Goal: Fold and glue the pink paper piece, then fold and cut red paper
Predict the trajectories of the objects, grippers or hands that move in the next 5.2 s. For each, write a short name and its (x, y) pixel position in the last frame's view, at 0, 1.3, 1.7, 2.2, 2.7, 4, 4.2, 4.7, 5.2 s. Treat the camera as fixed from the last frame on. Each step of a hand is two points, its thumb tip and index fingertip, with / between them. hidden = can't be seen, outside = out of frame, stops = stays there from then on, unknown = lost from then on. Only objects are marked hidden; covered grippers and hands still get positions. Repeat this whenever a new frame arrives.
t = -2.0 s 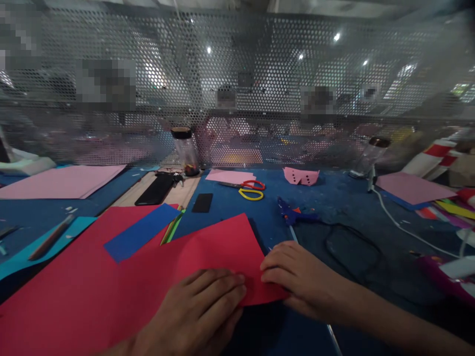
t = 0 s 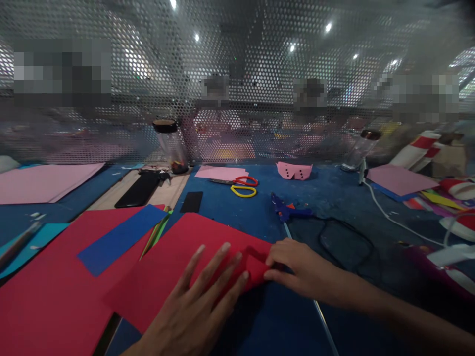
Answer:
red folded paper piece: (191, 262) (189, 259) (188, 258) (187, 258) (186, 256) (189, 256) (181, 255) (183, 249) (189, 256)
left hand: (229, 303)/(251, 279) (243, 319)/(249, 268) (240, 310)/(246, 262) (240, 313)/(245, 264) (238, 306)/(244, 261) (237, 307)/(241, 261) stops
right hand: (264, 276)/(270, 275) (274, 261)/(280, 260) (276, 257)/(280, 256) (276, 256)/(281, 256) (276, 253)/(281, 252) (280, 257)/(284, 256) (280, 253)/(284, 255) (284, 255)/(285, 255) (285, 252)/(286, 256)

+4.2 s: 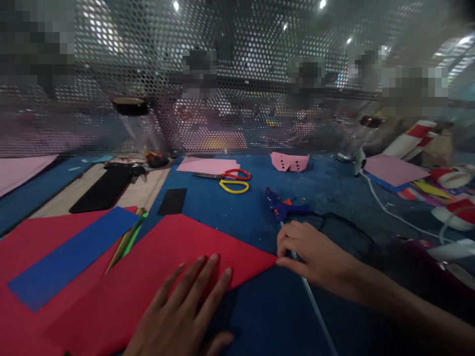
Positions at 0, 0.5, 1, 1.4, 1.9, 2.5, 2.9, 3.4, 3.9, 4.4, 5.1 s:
red folded paper piece: (157, 274) (159, 266) (169, 272) stops

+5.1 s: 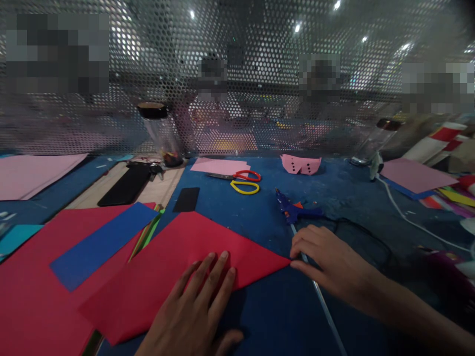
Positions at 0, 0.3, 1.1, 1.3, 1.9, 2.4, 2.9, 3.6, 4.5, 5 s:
left hand: (239, 329)/(236, 271) (239, 330)/(236, 273) (240, 332)/(235, 274) (242, 340)/(234, 278) outside/(232, 288) (223, 329)/(236, 294) (232, 355)/(236, 295) outside/(235, 297) stops
right hand: (293, 262)/(292, 260) (272, 301)/(254, 274) (252, 324)/(235, 286) (252, 327)/(235, 286) (253, 331)/(234, 291) (253, 331)/(234, 291) (255, 329)/(235, 294) (267, 314)/(249, 291) (299, 284)/(283, 271) (307, 281)/(293, 264)

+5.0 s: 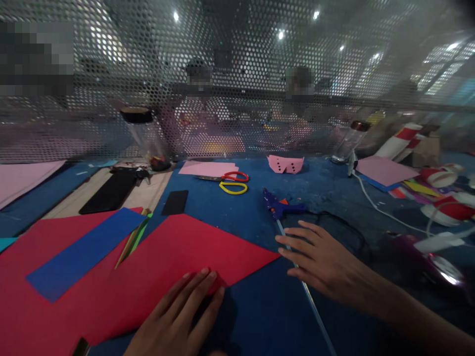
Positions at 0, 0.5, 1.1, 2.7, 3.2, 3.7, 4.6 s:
red folded paper piece: (174, 269) (176, 267) (176, 267) (174, 272) (173, 274) (174, 274) (173, 279)
left hand: (223, 352)/(224, 291) outside/(223, 291) outside/(212, 296) unknown
right hand: (290, 270)/(278, 255) (256, 306)/(242, 279) (257, 304)/(242, 282) (259, 303)/(242, 283) (258, 303)/(241, 282) (257, 301)/(242, 281) (260, 294)/(246, 285)

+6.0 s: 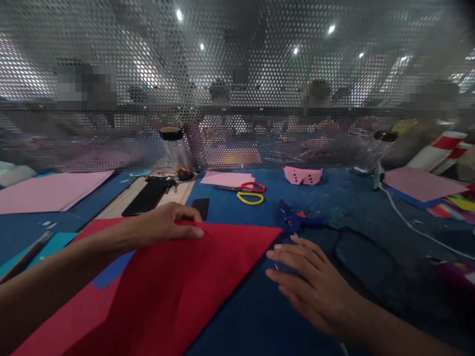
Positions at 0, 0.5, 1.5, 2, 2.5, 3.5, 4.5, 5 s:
red folded paper piece: (186, 277) (215, 270) (233, 268) (234, 264) (234, 264) (237, 260) (235, 273) (235, 271)
left hand: (207, 234)/(199, 239) (186, 224)/(182, 226) (188, 258)/(197, 252) (178, 275)/(208, 260) (184, 278)/(204, 261) (187, 284)/(201, 280) (187, 288)/(195, 288) (185, 286)/(198, 283)
right hand: (288, 286)/(269, 276) (287, 273)/(278, 238) (290, 265)/(273, 264) (294, 266)/(277, 266) (294, 265)/(279, 266) (299, 275)/(280, 272) stops

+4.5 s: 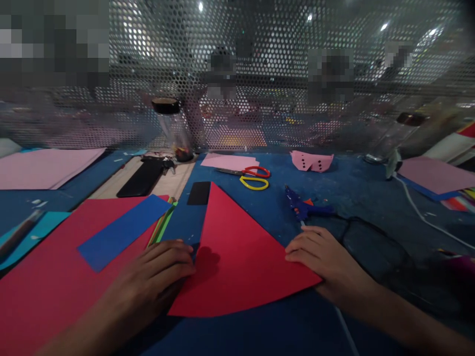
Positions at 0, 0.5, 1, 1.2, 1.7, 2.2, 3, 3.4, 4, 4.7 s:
red folded paper piece: (237, 260) (238, 258) (237, 259) (237, 259) (238, 256) (234, 238) (237, 238) stops
left hand: (187, 274)/(196, 274) (184, 272)/(199, 269) (184, 273)/(196, 270) (185, 274)/(199, 268) (182, 271)/(197, 267) (194, 267)/(194, 262) (195, 261)/(188, 261) (197, 303)/(194, 308) (233, 334)/(251, 276) (234, 332)/(249, 266)
right hand: (304, 265)/(286, 263) (302, 264)/(287, 263) (304, 267)/(287, 264) (303, 266)/(287, 265) (301, 265)/(289, 265) (291, 262)/(291, 264) (286, 256)/(287, 255) (286, 257)/(289, 257) (286, 257)/(287, 256) (286, 253)/(296, 260)

